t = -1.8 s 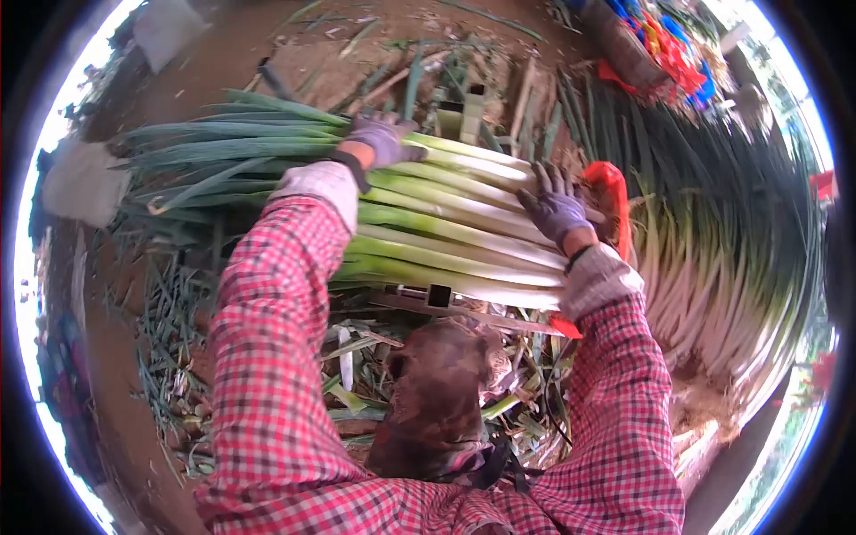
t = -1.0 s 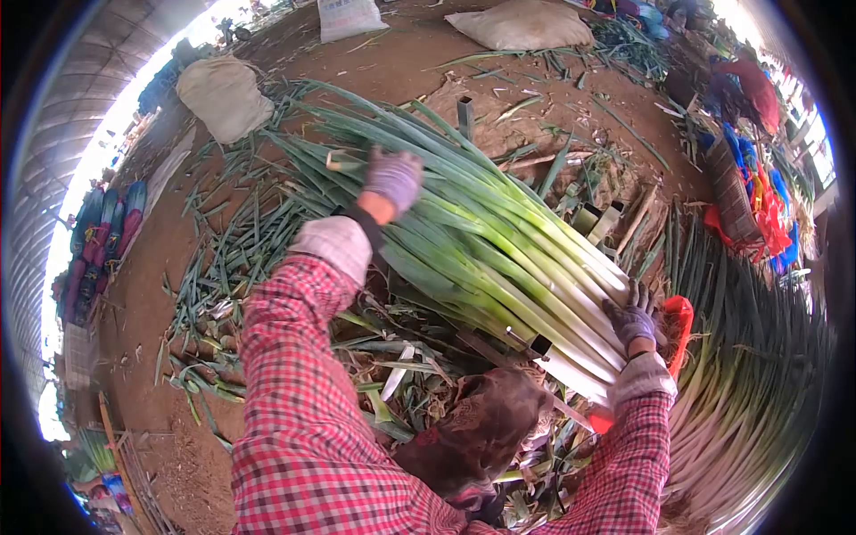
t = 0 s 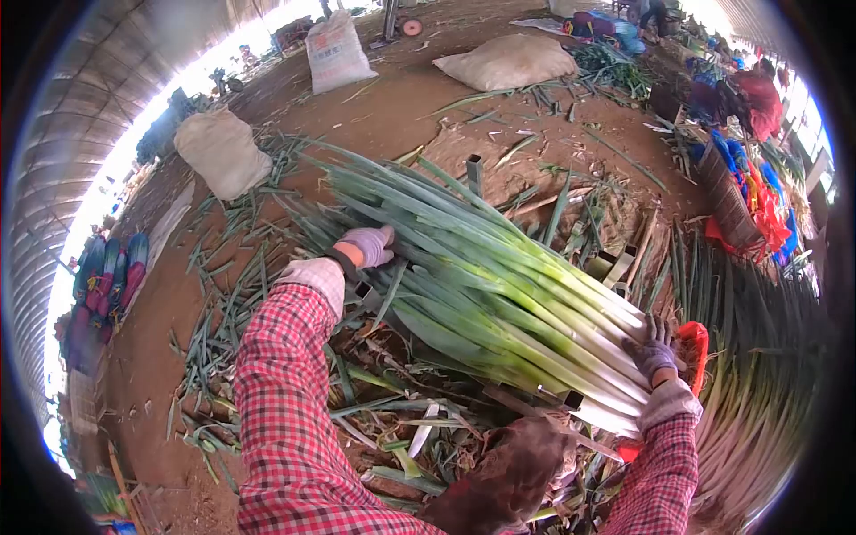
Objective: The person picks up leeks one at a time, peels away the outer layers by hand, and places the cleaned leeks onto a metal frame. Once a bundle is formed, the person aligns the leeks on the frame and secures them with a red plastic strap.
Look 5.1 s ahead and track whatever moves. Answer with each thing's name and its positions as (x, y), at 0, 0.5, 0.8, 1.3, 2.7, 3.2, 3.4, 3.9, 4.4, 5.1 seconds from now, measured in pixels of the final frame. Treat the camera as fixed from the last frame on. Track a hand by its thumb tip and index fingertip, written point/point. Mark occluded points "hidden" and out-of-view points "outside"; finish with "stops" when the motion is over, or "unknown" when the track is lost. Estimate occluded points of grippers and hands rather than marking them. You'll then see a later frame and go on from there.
pair of leeks: hidden hidden hidden hidden (710, 457) outside outside (756, 488) (567, 277) (566, 287)
left hand: (401, 257)/(388, 236) (377, 239)/(375, 230) (361, 220)/(367, 204) (616, 527)/(624, 516) (659, 512)/(662, 506) (666, 524)/(696, 516) (672, 530)/(692, 530) (776, 440)/(783, 449) (486, 230)/(506, 223) (511, 265)/(526, 256)
right hand: (624, 345)/(651, 315) (627, 345)/(644, 319) (627, 342)/(653, 319) (642, 484)/(640, 470) (665, 519)/(662, 513) unknown

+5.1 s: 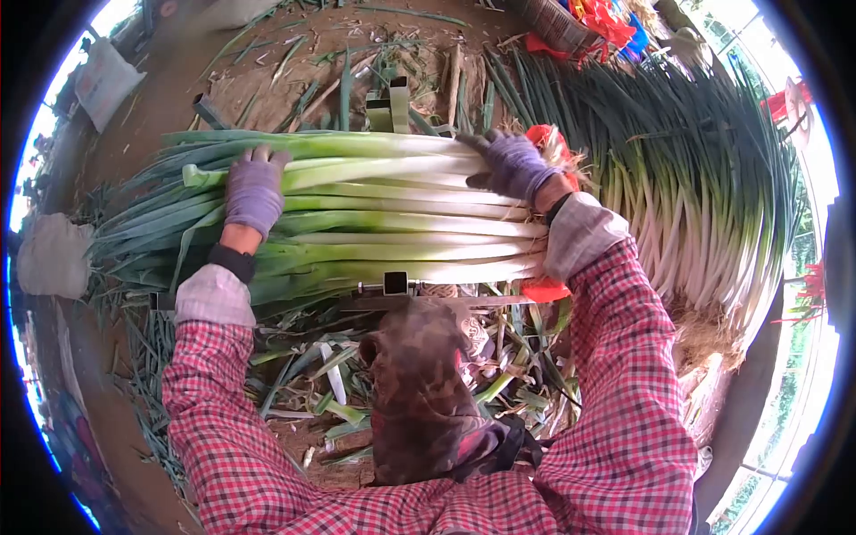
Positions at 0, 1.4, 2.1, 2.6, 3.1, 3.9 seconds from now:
pair of leeks: (341, 163) (356, 149) hidden hidden hidden hidden
thick leek: hidden hidden hidden hidden (613, 211) (632, 263)
left hand: (272, 178)/(283, 158) (293, 173)/(303, 130) (298, 176)/(311, 123) (646, 370)/(652, 338) (619, 354)/(623, 333) (590, 354)/(603, 327)
right hand: (474, 183)/(465, 133) (461, 168)/(483, 130) (518, 227)/(529, 161) (600, 313)/(608, 300) (584, 257)/(605, 255) (600, 343)/(592, 340)

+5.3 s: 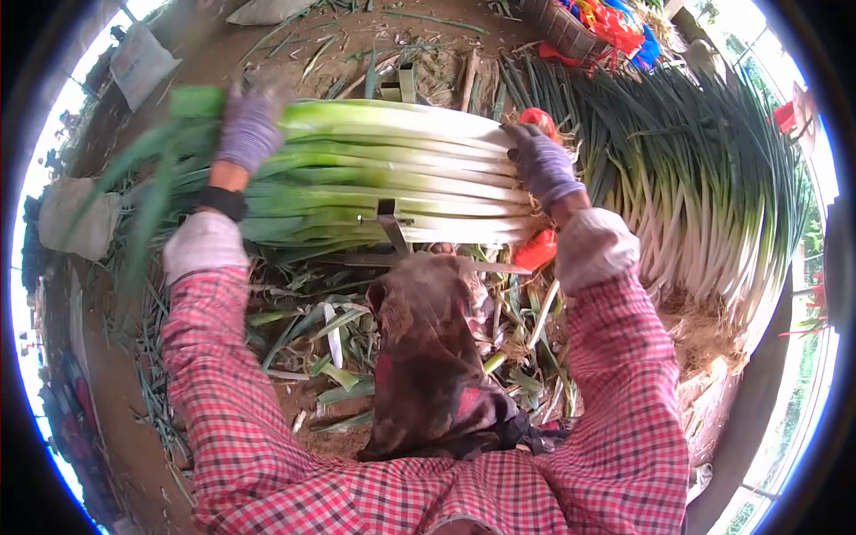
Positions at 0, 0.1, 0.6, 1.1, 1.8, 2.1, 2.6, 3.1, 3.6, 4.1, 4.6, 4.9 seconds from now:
thick leek: (334, 118) (358, 129) (365, 128) (380, 129) hidden hidden hidden hidden hidden hidden hidden hidden
long leek: hidden hidden hidden hidden (601, 245) (580, 234) (630, 271) (638, 339) (339, 96) (377, 112) (377, 112) hidden
left hand: (286, 122)/(295, 94) (319, 149)/(316, 121) (337, 158)/(335, 139) (336, 142)/(337, 119) (570, 271)/(591, 222) (602, 334)/(615, 315) (578, 319)/(610, 296) (617, 303)/(625, 305) (287, 86)/(299, 61) (321, 170)/(333, 143) (323, 155)/(345, 132) (318, 163)/(336, 144)
right hand: (518, 156)/(511, 131) (504, 159)/(499, 140) (429, 133)/(446, 108) (430, 157)/(442, 110) (558, 300)/(559, 292) (538, 299)/(545, 296) (596, 346)/(581, 350) (641, 518)/(619, 497) (575, 199)/(572, 163) (463, 179)/(482, 145) (474, 170)/(484, 139) (475, 170)/(482, 136)

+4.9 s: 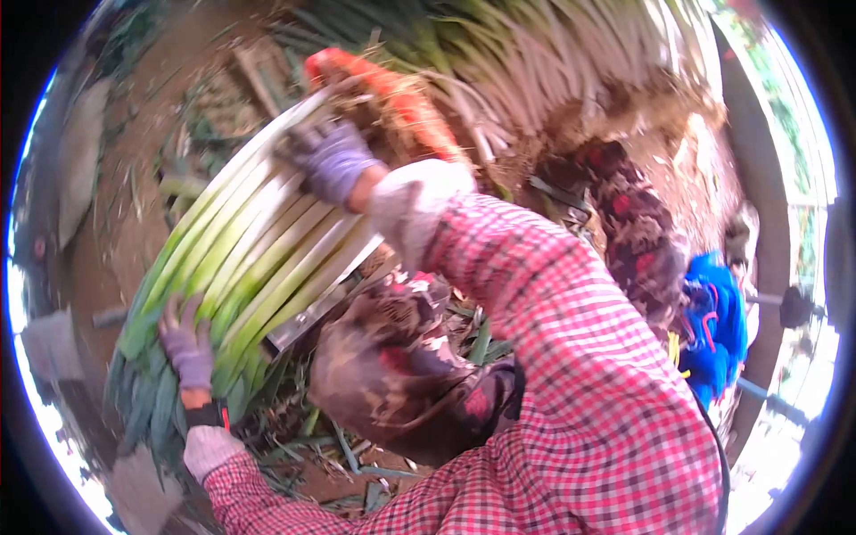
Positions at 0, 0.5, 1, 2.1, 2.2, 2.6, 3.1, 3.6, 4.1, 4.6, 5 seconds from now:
long leek: hidden hidden (459, 62) (462, 64) (487, 85) (597, 194) (133, 321) (210, 276) (211, 265) hidden hidden
left hand: (201, 323)/(193, 297) (266, 278)/(247, 224) (554, 236)/(556, 208) (533, 235)/(536, 206) (534, 226)/(539, 187) (560, 182)/(572, 164) unknown
right hand: (305, 186)/(278, 151) (492, 216)/(479, 193) (493, 126)/(493, 107) (500, 172)/(498, 171) (534, 201)/(529, 200) (704, 364)/(690, 349) (680, 323)/(669, 279) (365, 164)/(345, 145) (284, 226)/(255, 191) stops

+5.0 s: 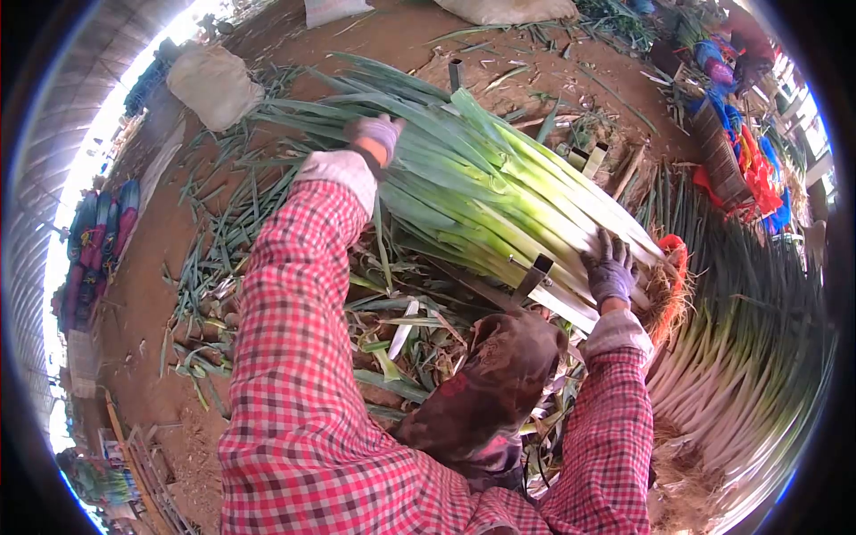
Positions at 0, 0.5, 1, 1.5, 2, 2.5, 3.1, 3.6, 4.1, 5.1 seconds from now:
pair of leeks: hidden hidden hidden hidden (697, 359) (690, 338) (688, 344) (660, 480) (751, 315) (553, 222)
left hand: (385, 155)/(398, 121) (333, 111)/(339, 106) (351, 171)/(359, 143) (351, 132)/(352, 126) (435, 182)/(434, 172) (650, 436)/(654, 429) (641, 431)/(654, 421) (649, 463)/(665, 467) (764, 319)/(777, 312) (505, 216)/(530, 203)

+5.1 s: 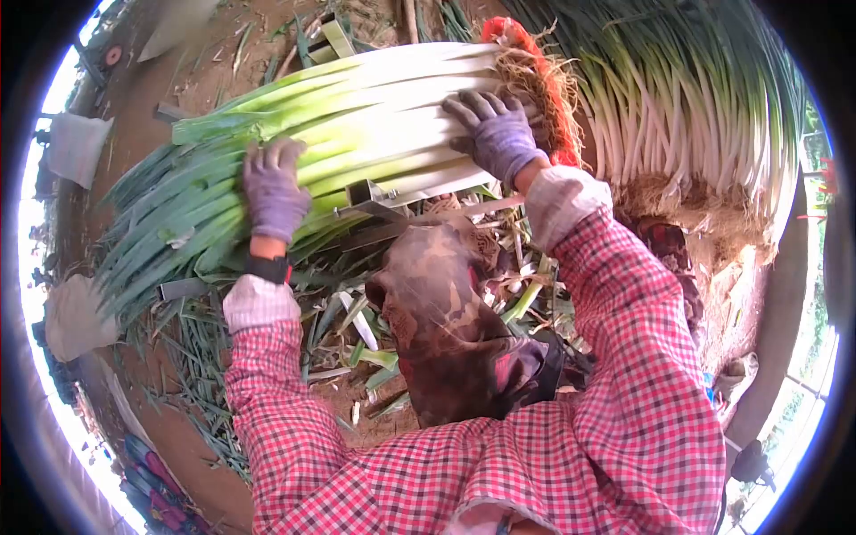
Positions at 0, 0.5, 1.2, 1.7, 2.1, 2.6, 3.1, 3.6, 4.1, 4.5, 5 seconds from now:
slender leek: hidden hidden hidden hidden hidden hidden hidden hidden (585, 113) (585, 113) (578, 89)
left hand: (298, 179)/(303, 147) (283, 263)/(289, 258) (164, 287)/(163, 292) (165, 262)/(163, 259) (179, 274)/(177, 273) (169, 262)/(171, 259) (197, 252)/(183, 254) (183, 371)/(186, 366) (296, 352)/(279, 325) (622, 270)/(623, 254) (597, 246)/(600, 225)
right hand: (455, 140)/(452, 100) (452, 144)/(442, 105) (453, 144)/(444, 104) (453, 144)/(444, 103) (452, 144)/(444, 103) (454, 144)/(445, 103) (454, 143)/(446, 103) (459, 142)/(457, 114) (547, 210)/(540, 181) (601, 201)/(600, 193) (571, 172)/(569, 172)

